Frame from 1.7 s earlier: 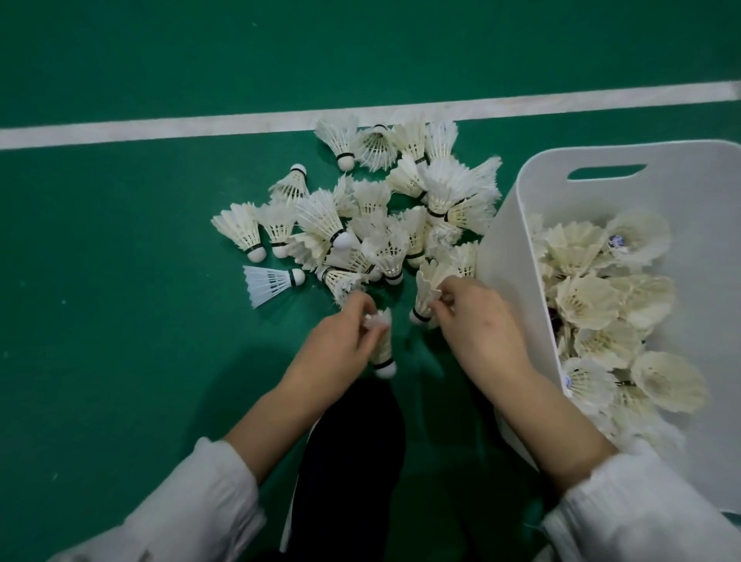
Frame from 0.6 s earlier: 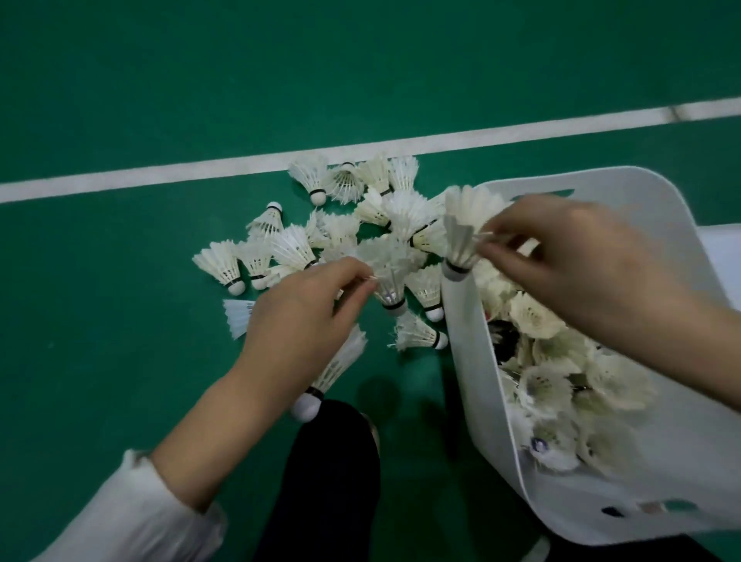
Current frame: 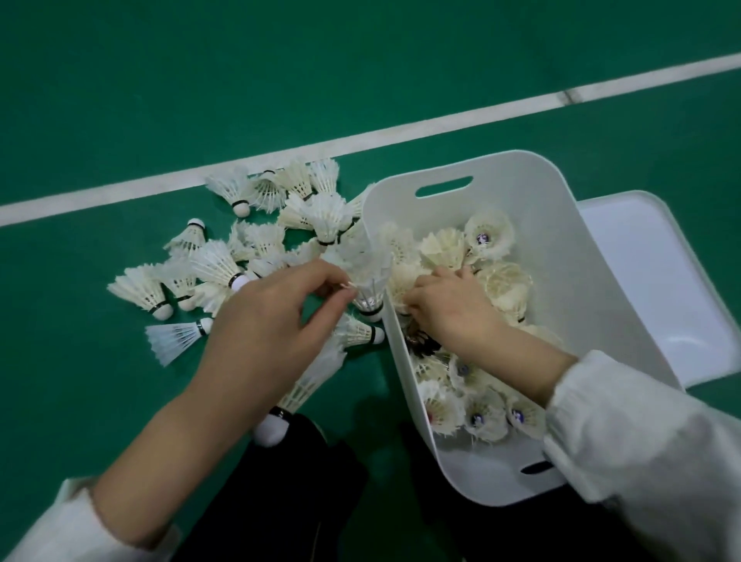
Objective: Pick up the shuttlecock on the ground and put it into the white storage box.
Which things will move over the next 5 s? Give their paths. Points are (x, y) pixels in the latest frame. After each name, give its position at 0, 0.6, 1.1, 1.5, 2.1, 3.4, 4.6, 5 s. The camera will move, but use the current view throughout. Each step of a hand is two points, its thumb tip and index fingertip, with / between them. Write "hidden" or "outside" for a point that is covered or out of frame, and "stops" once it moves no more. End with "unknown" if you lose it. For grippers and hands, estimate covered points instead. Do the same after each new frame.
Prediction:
white feather shuttlecock: (296, 396) (332, 408) (431, 297) (466, 320) (486, 308) hidden hidden hidden
white feather shuttlecock: (361, 276) (406, 282) (548, 301) (493, 329) hidden hidden hidden hidden
worn feather shuttlecock: (359, 333) hidden hidden hidden hidden (349, 341) (296, 356) (289, 350)
frayed feather shuttlecock: (236, 337) (236, 337) (236, 337) (236, 337) (236, 337) (236, 337) (241, 352) (187, 391)
left hand: (357, 289)/(353, 289) (408, 300)/(401, 298) (422, 320)/(416, 308) (449, 342)/(439, 336) (453, 333)/(455, 324) (343, 347)/(341, 352) (218, 352)/(227, 352) (162, 396)/(167, 395)
right hand: (409, 299)/(403, 302) (418, 302)/(393, 270) (560, 315)/(551, 308) (518, 341)/(495, 328) (497, 335)/(491, 330) (360, 347)/(348, 341) (305, 368)/(309, 367) (300, 352)/(300, 351)

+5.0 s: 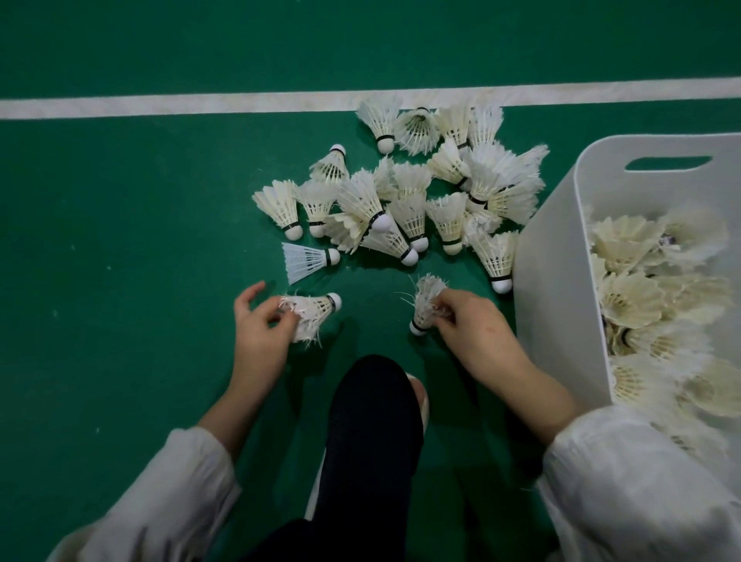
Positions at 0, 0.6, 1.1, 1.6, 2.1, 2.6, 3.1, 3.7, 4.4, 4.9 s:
worn feather shuttlecock: (427, 305) (455, 256) outside outside outside outside hidden hidden hidden hidden
frayed feather shuttlecock: (310, 315) (341, 296) (633, 330) (708, 411) (726, 444) (719, 386) (717, 384) (694, 399) (583, 333) (636, 328)
bluish plastic shuttlecock: (308, 261) (328, 259) (683, 221) (738, 306) outside outside (724, 386) stops
left hand: (291, 313)/(296, 314) (323, 295)/(332, 277) (623, 297)/(602, 294) (702, 384)/(683, 374) (735, 418)/(700, 403) (721, 366)/(665, 358) (687, 363)/(677, 375) (693, 378)/(664, 375) (452, 296)/(452, 301) (406, 273)/(404, 278)
right hand: (436, 310)/(433, 308) (468, 270)/(458, 272) outside outside outside outside outside (730, 427)/(691, 409) (585, 332)/(576, 331) (627, 273)/(601, 268)

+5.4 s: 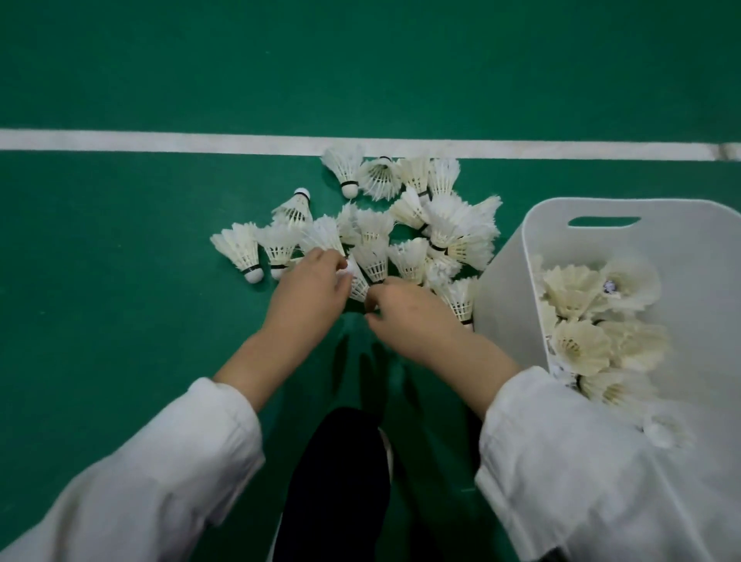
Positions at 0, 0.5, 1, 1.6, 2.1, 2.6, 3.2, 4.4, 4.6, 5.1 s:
white feather shuttlecock: (357, 282) (367, 338) (392, 332) (383, 334) (385, 335) (397, 335) (661, 361) outside stops
white feather shuttlecock: (323, 236) (323, 236) (309, 299) (289, 383) (324, 350) (341, 349) (420, 396) (543, 522) (566, 542) (591, 509)
cream feather shuttlecock: (307, 275) (307, 275) (307, 275) (307, 275) (324, 272) (324, 272) (525, 265) (655, 429) (690, 415) (653, 389)
left hand: (346, 269)/(340, 262) (357, 350)/(358, 341) (349, 255)/(345, 250) (303, 311)/(299, 312) (336, 297)/(319, 286) (328, 293)/(341, 311) (495, 293)/(514, 279) (654, 468)/(640, 452) (681, 488)/(687, 441) (650, 411)/(626, 435)
right hand: (368, 310)/(369, 303) (371, 351)/(359, 310) (407, 340)/(404, 343) (381, 346)/(388, 349) (403, 343)/(394, 330) (413, 334)/(402, 329) (667, 345)/(668, 350) (665, 487)/(658, 418) (704, 467)/(665, 441) (659, 421)/(643, 401)

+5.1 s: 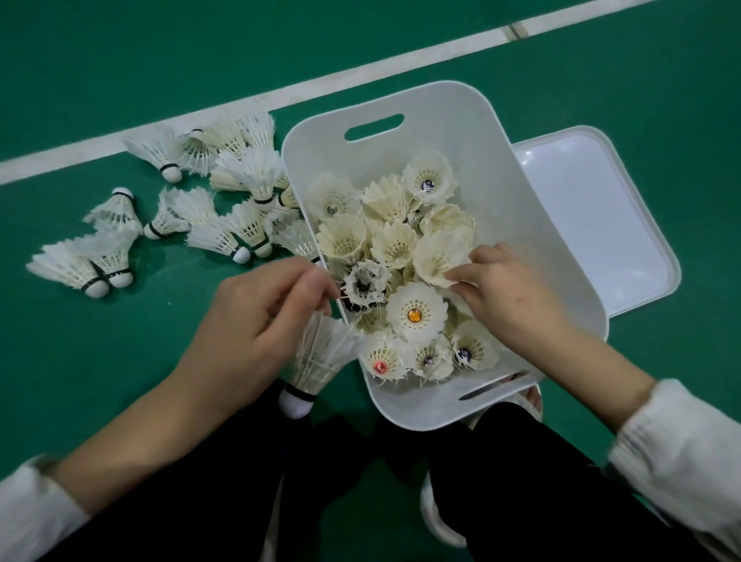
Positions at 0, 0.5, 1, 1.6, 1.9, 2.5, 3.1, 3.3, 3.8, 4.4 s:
white feather shuttlecock: (316, 364) (350, 261) (392, 281) (412, 312) (410, 311) hidden hidden hidden hidden hidden
cream feather shuttlecock: (250, 228) (250, 228) (250, 228) (250, 228) (250, 228) (247, 235) (264, 245) (254, 257) (251, 269) (258, 275)
white feather shuttlecock: (219, 239) (219, 239) (219, 239) (219, 239) (219, 239) (219, 239) (209, 263) (209, 305) (177, 364) (184, 377)
white feather shuttlecock: (195, 205) (195, 205) (195, 205) (195, 205) (195, 205) (193, 205) (158, 238) (179, 267) (175, 287) (189, 294)
left hand: (324, 269)/(341, 297) (341, 280)/(331, 274) (357, 281)/(358, 273) (262, 301)/(269, 302) (260, 303)/(265, 304) (187, 222)/(185, 216) (190, 264)/(181, 273) (189, 292)/(183, 299) (165, 294)/(167, 308) (173, 301)/(177, 303)
right hand: (451, 281)/(444, 271) (464, 284)/(446, 250) (415, 296)/(414, 297) (428, 387)/(425, 378) (413, 352)/(388, 342) (210, 213)/(208, 209) (252, 243)/(250, 243) (237, 263)/(234, 258) (236, 273)/(240, 285) (261, 280)/(257, 290)

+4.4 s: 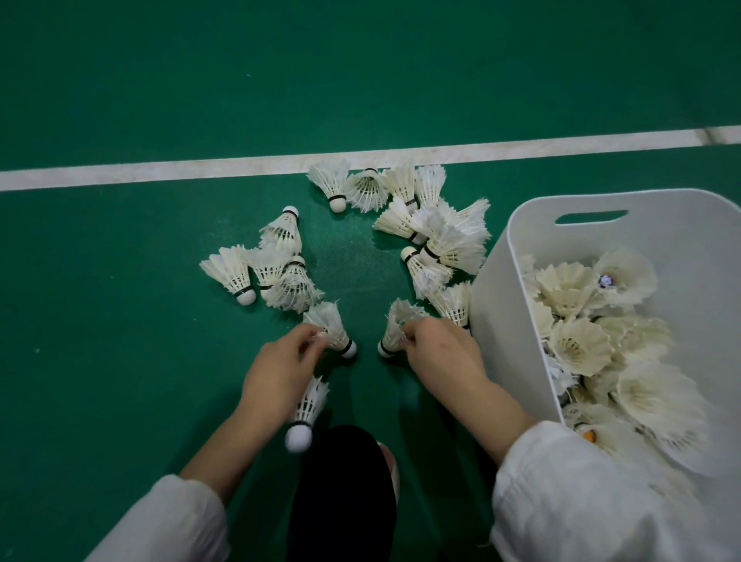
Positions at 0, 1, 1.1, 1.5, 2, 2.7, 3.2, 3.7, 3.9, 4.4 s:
cream feather shuttlecock: (399, 327) (713, 428) (714, 432) (636, 456) (617, 454) stops
white feather shuttlecock: (307, 414) (508, 483) (525, 513) (530, 538) (526, 534) (560, 382) (544, 317) (623, 256) (528, 284) hidden
white feather shuttlecock: (331, 328) (701, 363) (718, 394) (720, 431) (717, 427) (574, 384) (572, 392) stops
left hand: (326, 336)/(324, 336) (646, 393)/(630, 379) (664, 426)/(648, 413) (675, 462)/(660, 446) (673, 454)/(661, 440) (601, 402)/(574, 391) (556, 355)/(551, 351) (509, 318)/(518, 299) (395, 316)/(401, 309) (316, 321)/(312, 304)
right hand: (414, 338)/(412, 350) outside outside (657, 503)/(640, 506) outside/(730, 394) (583, 390)/(565, 387) (635, 375)/(633, 294) (666, 279)/(648, 280) (553, 300)/(544, 304) (530, 275)/(517, 254)

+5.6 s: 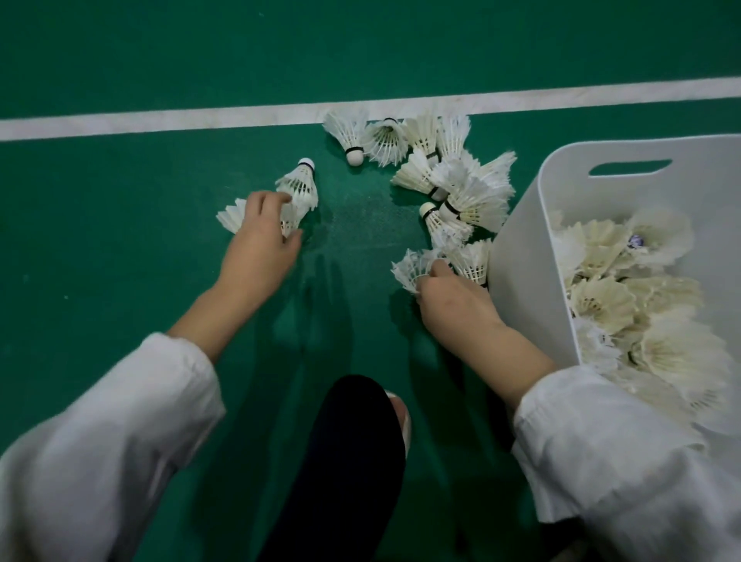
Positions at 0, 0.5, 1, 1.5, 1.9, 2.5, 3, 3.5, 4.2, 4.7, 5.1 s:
ragged feather shuttlecock: (416, 270) (404, 270) (480, 259) outside (724, 462) (717, 469) (717, 469) (717, 469) hidden hidden hidden
white feather shuttlecock: (286, 217) (338, 313) (423, 243) (719, 323) outside outside outside (739, 408) hidden hidden hidden
white feather shuttlecock: (234, 217) (234, 217) (234, 217) (234, 217) (234, 217) (234, 217) (234, 217) (234, 217) (275, 320) (385, 293) (404, 284)
left hand: (297, 228)/(288, 196) (341, 300)/(325, 305) (421, 242)/(409, 238) (706, 342)/(668, 333) outside/(711, 390) (731, 433)/(703, 420) (662, 357)/(649, 356) (528, 353)/(512, 349) (293, 329)/(260, 313) (390, 264)/(406, 286) (308, 227)/(334, 191)
right hand: (434, 296)/(428, 292) (411, 263)/(418, 273) (486, 247)/(496, 255) outside outside/(729, 480) outside outside outside (358, 330)/(356, 318) (389, 348)/(391, 320) (417, 282)/(421, 271)

